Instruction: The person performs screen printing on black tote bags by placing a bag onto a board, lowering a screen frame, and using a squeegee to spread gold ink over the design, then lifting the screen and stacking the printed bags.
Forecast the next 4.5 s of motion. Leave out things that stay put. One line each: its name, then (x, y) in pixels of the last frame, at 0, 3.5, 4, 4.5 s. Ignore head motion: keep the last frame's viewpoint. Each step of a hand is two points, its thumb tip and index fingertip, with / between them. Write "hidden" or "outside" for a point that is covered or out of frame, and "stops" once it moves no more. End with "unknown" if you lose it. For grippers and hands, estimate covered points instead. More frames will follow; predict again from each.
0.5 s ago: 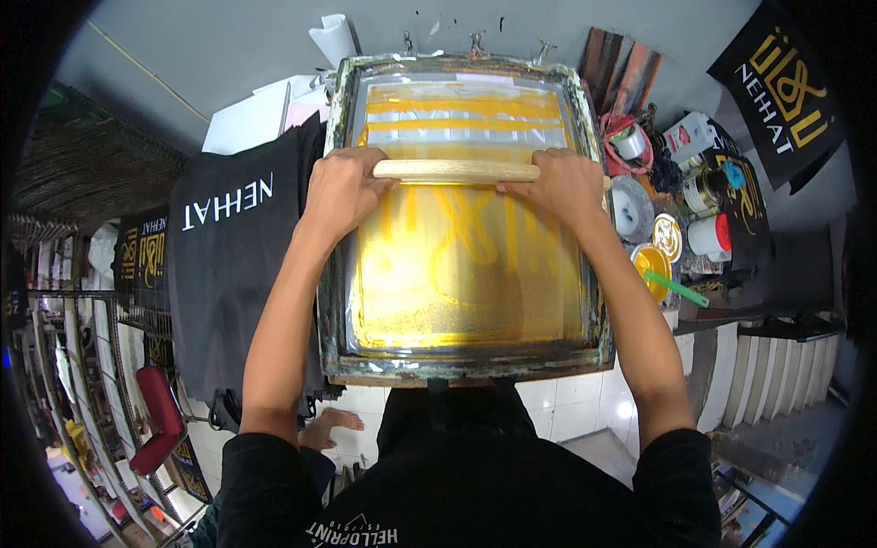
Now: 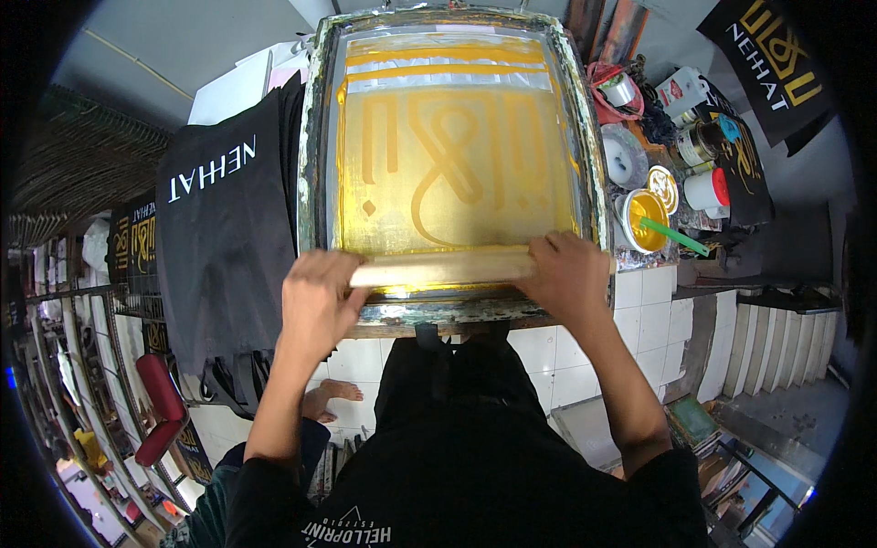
screen printing frame: (449, 164) hidden hidden outside
black NEHHAT tote bag: (230, 233) (501, 167) (512, 156) (632, 152)
left hand: (364, 284)/(360, 264) (562, 103)/(508, 47) (559, 96)/(505, 42) (558, 52)/(510, 16)

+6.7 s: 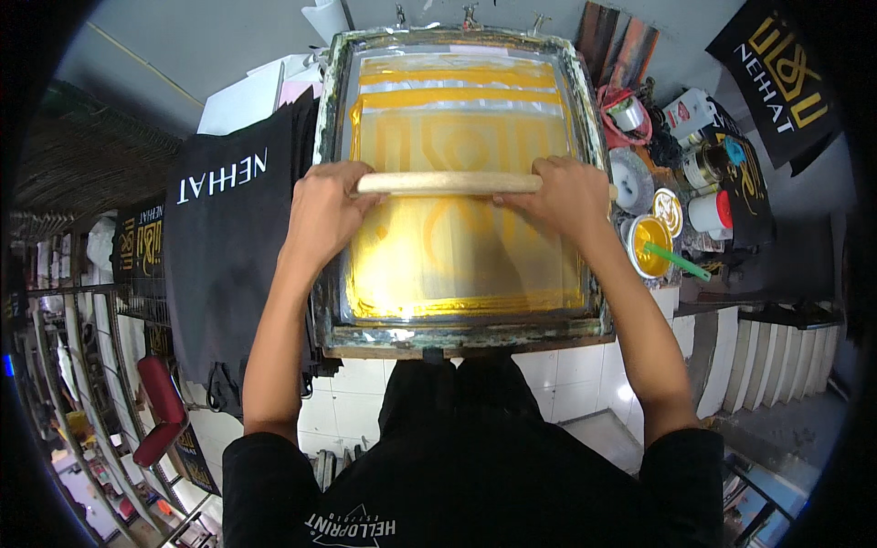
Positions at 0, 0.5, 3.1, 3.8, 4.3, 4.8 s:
wooden squeegee: (449, 184) (449, 315) hidden hidden outside (466, 303)
screen printing frame: (459, 189) (459, 189) hidden hidden (495, 89) (460, 187)
black NEHHAT tote bag: (230, 247) (230, 247) (465, 204) (473, 197) (624, 297) hidden
left hand: (379, 197)/(370, 177) (383, 344)/(351, 289) (567, 126)/(516, 66) (573, 121)/(512, 64) (293, 266)/(360, 174) (423, 346)/(435, 348)
right hand: (500, 202)/(542, 183) (534, 326)/(540, 308) unknown

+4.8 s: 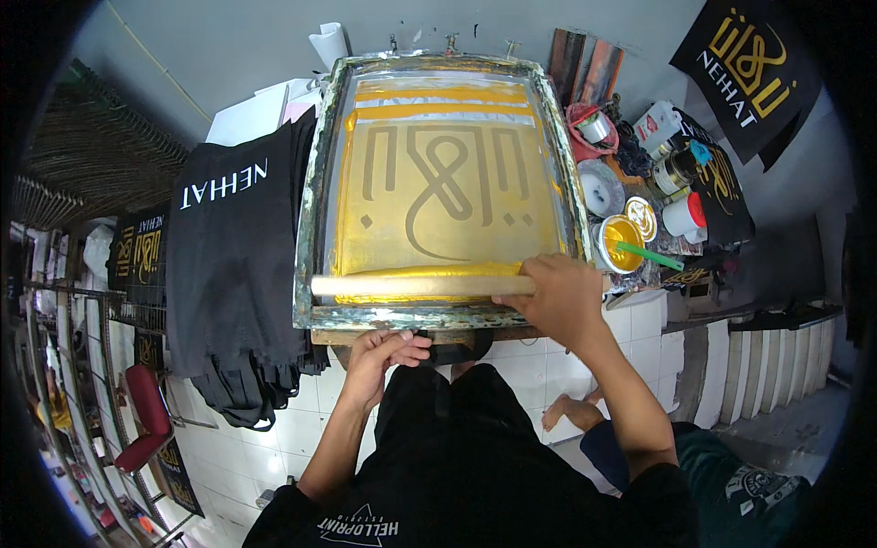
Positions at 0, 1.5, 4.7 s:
wooden squeegee: (445, 286) (429, 146) hidden
black NEHHAT tote bag: (236, 249) (236, 249) (448, 211)
left hand: (406, 332)/(418, 338) (371, 156)/(365, 142) (542, 143)/(492, 94)
right hand: (507, 299)/(528, 281) (470, 161)/(504, 145) unknown

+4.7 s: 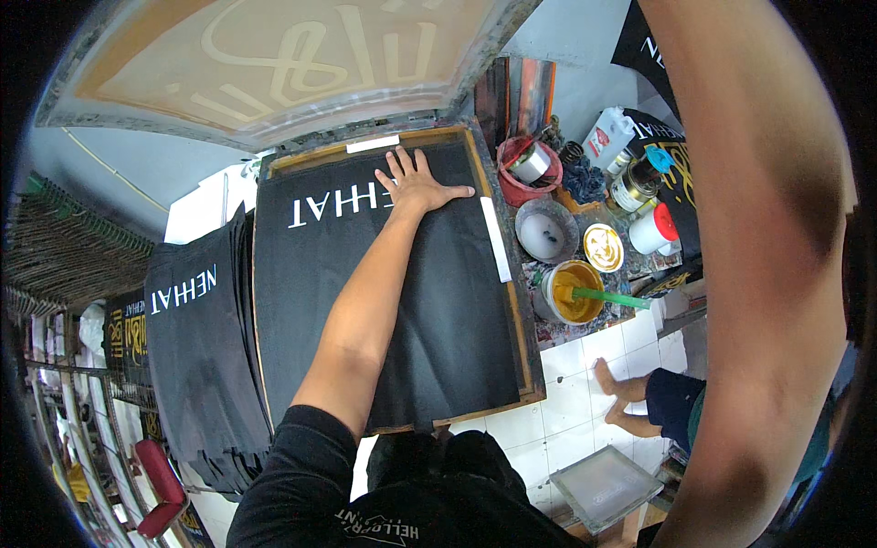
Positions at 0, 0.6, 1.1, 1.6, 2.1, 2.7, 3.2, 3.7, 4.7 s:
wooden squeegee: hidden hidden (104, 33) (367, 383) (350, 226) (328, 197) (345, 263) (370, 391) hidden
screen printing frame: hidden hidden (334, 75) (368, 275) (379, 271) (373, 277) (373, 277) (373, 277) (329, 67)
black NEHHAT tote bag: (388, 288) (391, 280) (411, 294) hidden hidden hidden hidden hidden (386, 295)
left hand: (472, 196)/(415, 151) (474, 190)/(415, 146) (344, 173)/(352, 142) (353, 426)/(364, 423) (355, 432)/(369, 422) (284, 221)/(273, 191) (293, 283)/(285, 268) (314, 416)/(294, 385) (301, 378)/(285, 348)

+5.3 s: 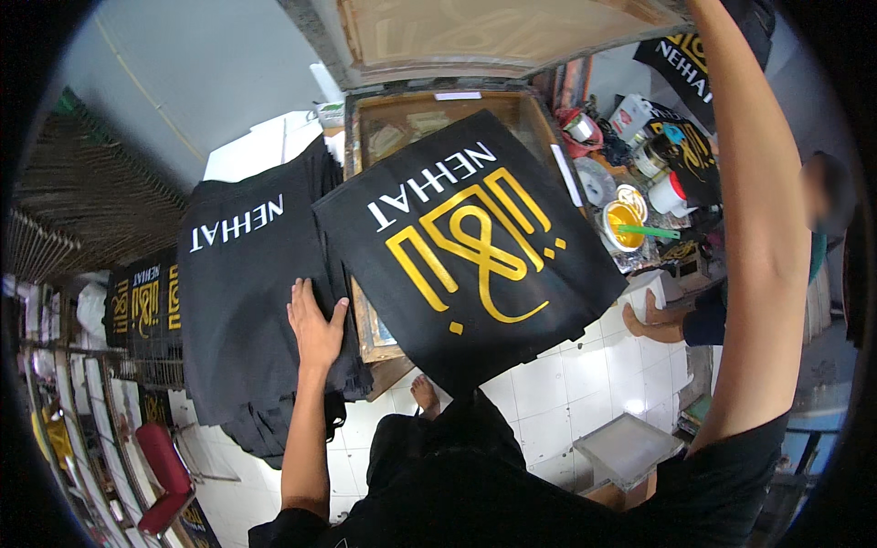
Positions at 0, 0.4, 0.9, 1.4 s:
screen printing frame: (480, 25) (478, 25) (477, 16) (461, 19)
left hand: (338, 303)/(308, 285) (326, 294)/(308, 283) (293, 289)/(302, 291) (329, 274)/(336, 272)

